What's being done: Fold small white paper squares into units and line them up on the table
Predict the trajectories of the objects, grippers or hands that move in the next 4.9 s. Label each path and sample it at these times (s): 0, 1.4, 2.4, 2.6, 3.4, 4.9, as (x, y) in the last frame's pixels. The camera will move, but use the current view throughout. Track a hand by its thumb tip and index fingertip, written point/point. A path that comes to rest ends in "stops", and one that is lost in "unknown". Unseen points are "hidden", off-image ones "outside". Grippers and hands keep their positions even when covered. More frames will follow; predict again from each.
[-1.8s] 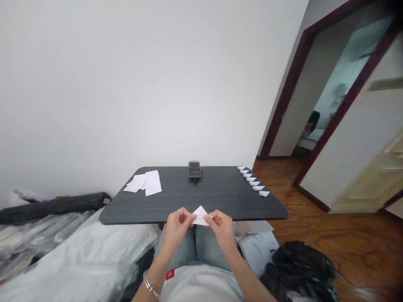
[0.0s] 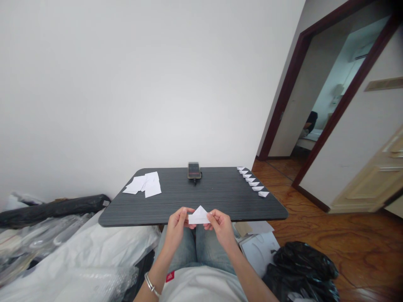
left hand: (189, 209)/(195, 213) (191, 212)/(189, 215) (198, 215)/(195, 223) (197, 217)/(196, 224) (191, 214)/(187, 211) (189, 214)/(191, 219)

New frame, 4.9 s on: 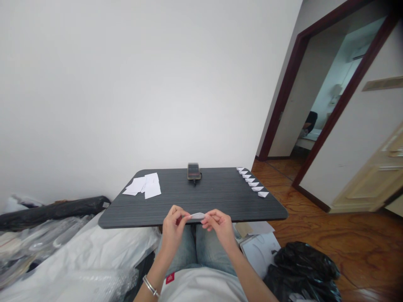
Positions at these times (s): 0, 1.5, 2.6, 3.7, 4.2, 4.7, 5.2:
folded white origami paper: (197, 216) (199, 224) (196, 226) (198, 223) (201, 226) (198, 224) (196, 226)
left hand: (189, 214)/(191, 219) (193, 221)/(193, 221) (196, 221)/(194, 225) (195, 217)/(195, 220) (198, 217)/(199, 225) (194, 214)/(194, 226) (198, 220)/(197, 225)
right hand: (206, 214)/(205, 218) (205, 221)/(204, 220) (204, 228)/(203, 234) (202, 219)/(202, 223) (202, 220)/(205, 227) (203, 220)/(206, 225) (201, 222)/(204, 227)

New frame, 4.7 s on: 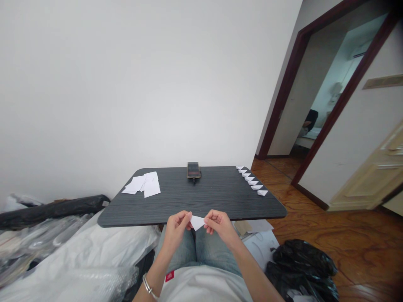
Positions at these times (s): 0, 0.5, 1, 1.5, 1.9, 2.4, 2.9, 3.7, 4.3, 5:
folded white origami paper: (197, 222) (195, 225) (196, 226) (196, 225) (196, 224) (201, 221) (194, 215) (196, 220) (194, 222) (198, 212)
left hand: (194, 213)/(194, 225) (198, 219)/(196, 223) (198, 220)/(195, 218) (195, 217)/(194, 217) (189, 212)/(192, 212) (198, 225)/(202, 215) (194, 217)/(192, 222) (198, 221)/(197, 229) (198, 222)/(196, 231) (191, 213)/(189, 213)
right hand: (203, 218)/(205, 224) (200, 221)/(204, 225) (200, 222)/(204, 227) (201, 222)/(203, 226) (202, 220)/(206, 226) (207, 217)/(213, 226) (204, 218)/(204, 216) (204, 216)/(204, 226) (201, 222)/(202, 227) (204, 216)/(205, 220)

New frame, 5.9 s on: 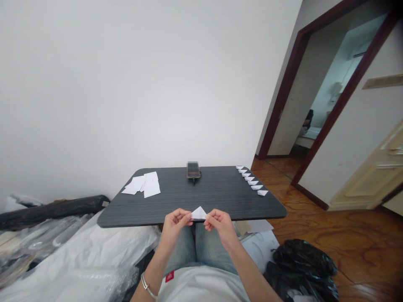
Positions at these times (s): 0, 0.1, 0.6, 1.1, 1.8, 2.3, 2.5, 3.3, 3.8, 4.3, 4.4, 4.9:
left hand: (192, 215)/(191, 216) (193, 215)/(191, 216) (193, 216)/(190, 211) (189, 210)/(192, 216) (194, 216)/(191, 220) (194, 216)/(192, 218) (194, 219)/(193, 213) (194, 224)/(199, 219) (194, 223)/(200, 218) (195, 218)/(196, 211) (197, 218)/(197, 212) (196, 213)/(197, 211)
right hand: (205, 215)/(206, 219) (205, 215)/(206, 220) (203, 216)/(205, 221) (203, 215)/(205, 221) (202, 217)/(205, 223) (203, 215)/(207, 224) (204, 214)/(208, 223) (206, 211)/(203, 219) (203, 215)/(202, 207) (205, 217)/(200, 205) (205, 217)/(199, 206) (205, 221)/(195, 208)

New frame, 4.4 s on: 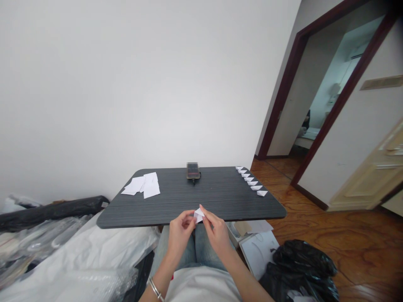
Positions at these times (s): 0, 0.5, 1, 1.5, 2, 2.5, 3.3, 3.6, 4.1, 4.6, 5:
left hand: (197, 219)/(197, 213) (196, 214)/(197, 211) (200, 220)/(195, 213) (202, 221)/(198, 230) (199, 218)/(197, 225) (198, 217)/(196, 224) (197, 217)/(194, 215) (197, 217)/(196, 216) (199, 218)/(197, 218) stops
right hand: (205, 218)/(198, 206) (205, 222)/(195, 209) (203, 216)/(203, 222) (202, 215)/(204, 222) (199, 218)/(203, 224) (198, 220)/(201, 227) (201, 220)/(201, 217) (201, 222)/(201, 217) (200, 224)/(200, 221) (202, 221)/(202, 219) (201, 226)/(203, 224)

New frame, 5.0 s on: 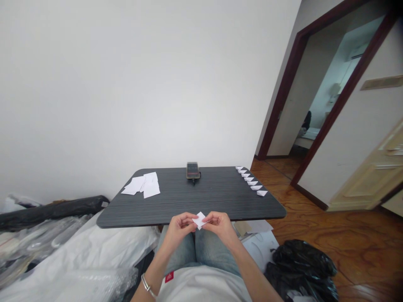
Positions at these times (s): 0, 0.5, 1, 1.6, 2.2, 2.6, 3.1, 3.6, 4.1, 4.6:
left hand: (199, 225)/(199, 219) (197, 225)/(196, 225) (197, 218)/(196, 223) (193, 214)/(192, 210) (198, 218)/(199, 226) (198, 217)/(199, 227) (198, 218)/(198, 226) (195, 216)/(195, 225) (192, 213)/(198, 214) (198, 218)/(196, 214)
right hand: (201, 225)/(203, 224) (201, 224)/(202, 223) (202, 217)/(205, 223) (203, 216)/(207, 219) (200, 218)/(201, 220) (201, 217)/(204, 227) (199, 218)/(202, 225) (206, 213)/(203, 222) (204, 215)/(203, 216) (202, 217)/(204, 214)

